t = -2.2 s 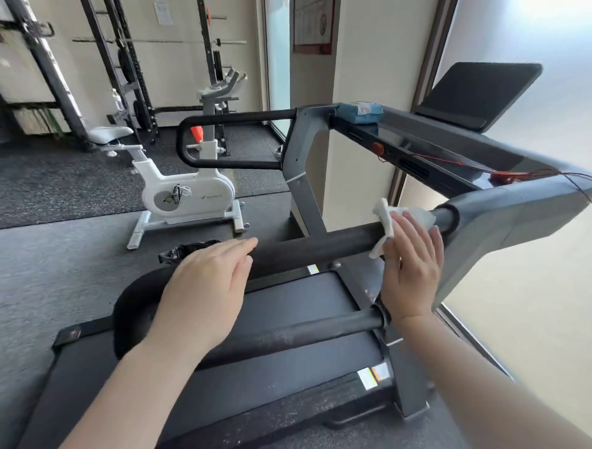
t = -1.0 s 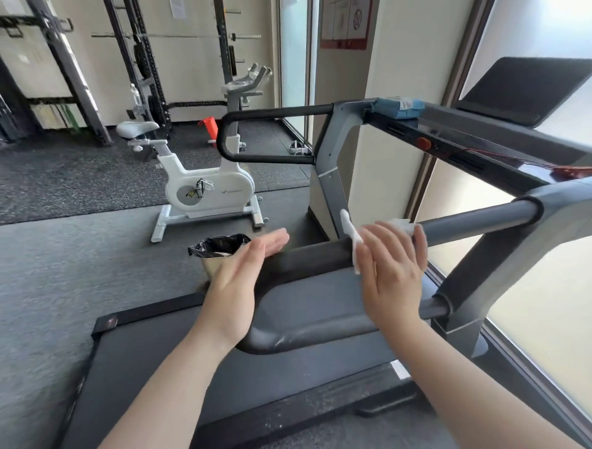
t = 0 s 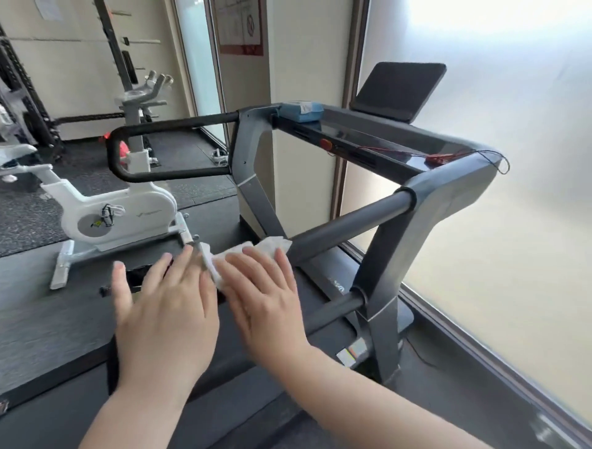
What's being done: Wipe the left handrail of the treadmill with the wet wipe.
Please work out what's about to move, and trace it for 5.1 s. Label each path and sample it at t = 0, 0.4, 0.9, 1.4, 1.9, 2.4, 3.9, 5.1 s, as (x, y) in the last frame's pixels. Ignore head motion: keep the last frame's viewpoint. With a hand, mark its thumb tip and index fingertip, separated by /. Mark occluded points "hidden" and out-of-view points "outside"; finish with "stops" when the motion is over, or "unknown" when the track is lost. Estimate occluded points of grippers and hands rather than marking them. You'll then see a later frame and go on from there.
white wet wipe: (242, 253) (320, 222) (354, 211) (393, 191) (347, 209) (205, 269) (205, 336) (211, 361)
left hand: (204, 274)/(201, 265) (293, 247)/(278, 239) (296, 242)/(281, 241) (292, 232)/(283, 247) (299, 273)/(282, 234) (140, 296)/(173, 278) (116, 343)/(145, 293) (203, 295)/(228, 262)
right hand: (229, 274)/(220, 260) (313, 237)/(304, 225) (362, 212)/(349, 211) (401, 198)/(387, 193) (354, 206)/(342, 219) (198, 278)/(190, 275) (208, 354)/(204, 345) (190, 414)/(196, 362)

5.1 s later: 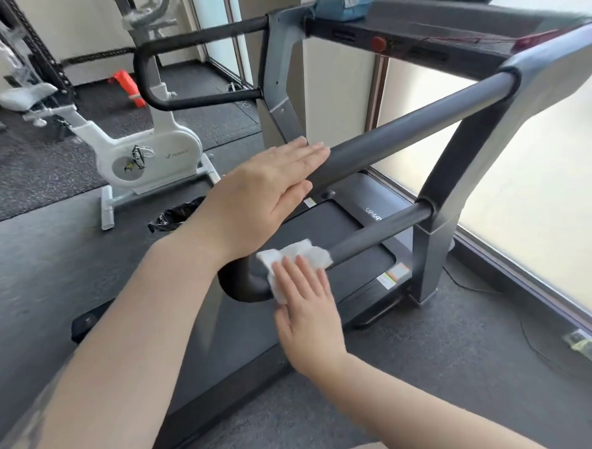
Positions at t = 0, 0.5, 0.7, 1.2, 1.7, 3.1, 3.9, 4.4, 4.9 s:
white wet wipe: (294, 260) (280, 271) (344, 240) (305, 252) (310, 251) (358, 234) (413, 209) (380, 229) (384, 218)
left hand: (305, 179)/(323, 146) (284, 181)/(276, 144) (249, 246)/(257, 201) (279, 288)/(266, 248) (290, 293)/(269, 255) (300, 296)/(295, 250) (349, 249)/(321, 234) (349, 255)/(323, 233) (348, 256)/(321, 235)
right hand: (282, 304)/(279, 261) (275, 316)/(258, 270) (346, 281)/(339, 238) (304, 288)/(295, 245) (314, 297)/(299, 263) (336, 268)/(343, 224) (401, 240)/(402, 196) (379, 267)/(372, 219) (387, 233)/(374, 220)

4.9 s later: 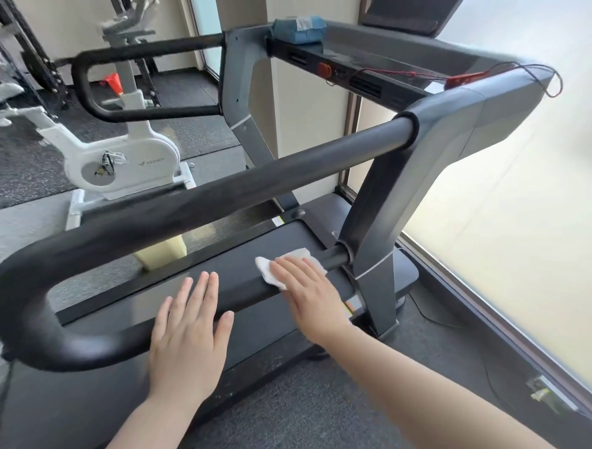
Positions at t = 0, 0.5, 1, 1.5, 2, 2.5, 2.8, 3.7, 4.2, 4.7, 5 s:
white wet wipe: (289, 265) (332, 262) (317, 253) (307, 257) (191, 305) (199, 299) (275, 266) (257, 275) (230, 284) (80, 321) (98, 333)
left hand: (226, 313)/(209, 283) (225, 313)/(209, 281) (226, 314)/(211, 280) (193, 335)/(188, 294) (157, 358)/(154, 315) (155, 359)/(148, 319) (171, 344)/(162, 309) (200, 333)/(180, 294) (165, 356)/(152, 298) outside/(18, 314) outside/(9, 252)
right hand: (290, 283)/(277, 266) (327, 274)/(325, 257) (337, 263)/(324, 255) (294, 279)/(290, 259) (196, 319)/(187, 306) (203, 319)/(198, 310) (270, 281)/(266, 272) (263, 298)/(251, 282) (247, 295)/(235, 286) (82, 328)/(64, 341) (108, 338)/(93, 364)

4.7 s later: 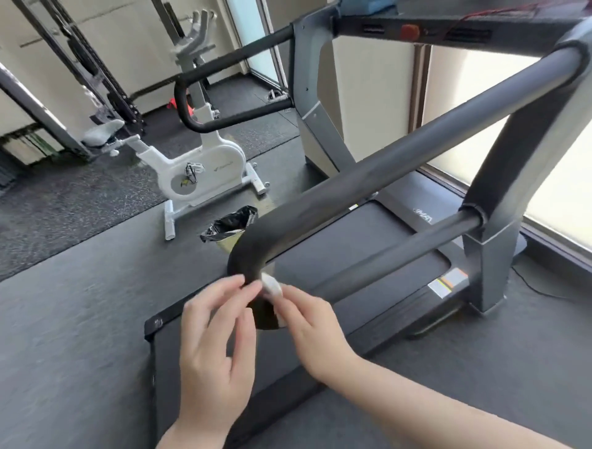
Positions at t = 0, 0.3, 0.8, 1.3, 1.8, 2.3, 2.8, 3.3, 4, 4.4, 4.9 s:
white wet wipe: (271, 287) (279, 298) (274, 268) (274, 294) (266, 276) (277, 202) (321, 181) (411, 126) (368, 150) (389, 139) (522, 72)
left hand: (247, 305)/(256, 276) (242, 265)/(249, 226) (240, 268)/(248, 226) (236, 268)/(241, 230) (234, 288)/(226, 236) (225, 274)/(226, 230) (300, 222)/(282, 178) (318, 183)/(316, 187) (320, 186)/(314, 190) (320, 188)/(313, 189) (322, 182)/(315, 183)
right hand: (278, 291)/(260, 304) (287, 303)/(282, 323) (268, 280)/(250, 293) (276, 316)/(256, 308) (264, 286)/(237, 269) (282, 243)/(257, 211) (330, 214)/(314, 189) (423, 123)/(411, 137) (386, 167)/(373, 150) (374, 155)/(370, 154) (507, 93)/(492, 73)

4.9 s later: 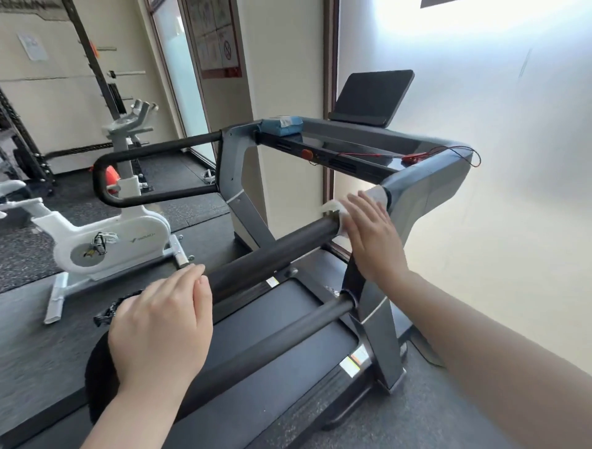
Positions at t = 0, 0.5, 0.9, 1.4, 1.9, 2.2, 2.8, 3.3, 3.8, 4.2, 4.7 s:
white wet wipe: (353, 205) (365, 197) (347, 204) (372, 190) (435, 165) (434, 161) (418, 168) (406, 174) (428, 171) (426, 167) (411, 183)
left hand: (199, 280)/(201, 277) (198, 276)/(200, 273) (199, 286)/(199, 273) (314, 261)/(306, 228) (365, 224)/(344, 209) (395, 192)/(373, 193) (385, 189)/(371, 195) (383, 189)/(370, 194) (383, 190)/(369, 194) (385, 192)/(371, 194) (369, 199)/(372, 170)
right hand: (345, 217)/(339, 202) (367, 198)/(354, 201) (345, 204)/(338, 209) (372, 188)/(364, 192) (429, 165)/(415, 166) (437, 161)/(422, 158) (408, 169)/(394, 171) (400, 180)/(384, 178) (430, 175)/(412, 169) (425, 168)/(407, 168) (410, 194)/(401, 180)

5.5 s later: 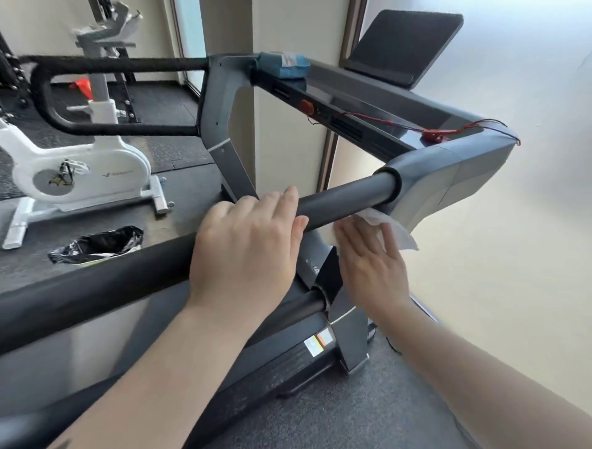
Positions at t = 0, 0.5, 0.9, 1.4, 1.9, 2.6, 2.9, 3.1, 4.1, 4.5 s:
white wet wipe: (381, 225) (327, 261) (329, 262) (387, 217) (404, 166) (473, 131) (468, 130) (430, 155) (363, 193) (275, 227)
left hand: (293, 213)/(281, 193) (294, 212)/(281, 193) (291, 215)/(281, 195) (292, 220)/(284, 198) (318, 204)/(313, 204) (401, 178)/(370, 177) (393, 169)/(367, 178) (384, 168)/(371, 189) (198, 233)/(188, 232) (85, 279)/(88, 251)
right hand: (353, 253)/(346, 226) (327, 304)/(323, 283) (337, 294)/(323, 280) (390, 230)/(366, 211) (373, 179)/(356, 178) (470, 133)/(444, 139) (477, 131)/(454, 142) (403, 163)/(383, 162) (376, 173)/(354, 164) (271, 222)/(259, 209)

